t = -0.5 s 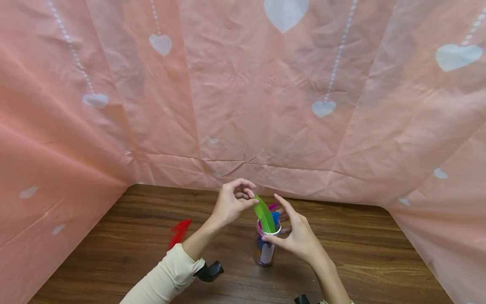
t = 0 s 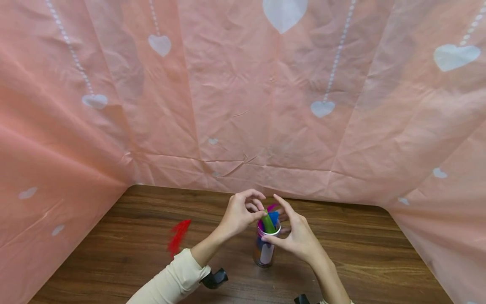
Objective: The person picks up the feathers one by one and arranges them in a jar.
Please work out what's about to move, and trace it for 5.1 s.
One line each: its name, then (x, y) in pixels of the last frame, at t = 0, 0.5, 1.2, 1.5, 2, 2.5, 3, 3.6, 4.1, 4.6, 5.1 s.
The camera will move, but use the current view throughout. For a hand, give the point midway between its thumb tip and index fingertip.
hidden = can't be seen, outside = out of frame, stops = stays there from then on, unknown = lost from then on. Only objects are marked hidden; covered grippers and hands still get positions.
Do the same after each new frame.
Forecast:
left hand: (270, 207) (276, 211) (280, 214) (281, 214) (271, 207) (243, 209) (206, 209) (185, 223) (183, 238) (180, 235) (181, 234)

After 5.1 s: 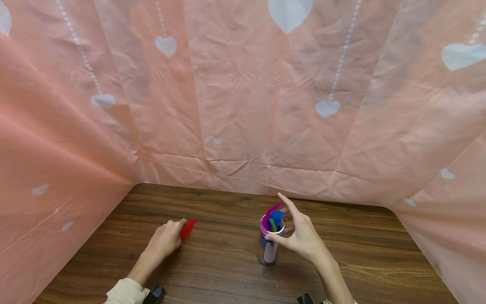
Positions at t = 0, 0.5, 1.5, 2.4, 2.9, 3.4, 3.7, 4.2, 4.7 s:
red feather: (187, 230) (190, 229) (197, 215) (233, 207) (261, 201) (272, 208) (279, 215) (283, 222) (281, 223)
left hand: (185, 232) (186, 234) (196, 208) (222, 195) (250, 189) (270, 197) (279, 207) (285, 213) (286, 212)

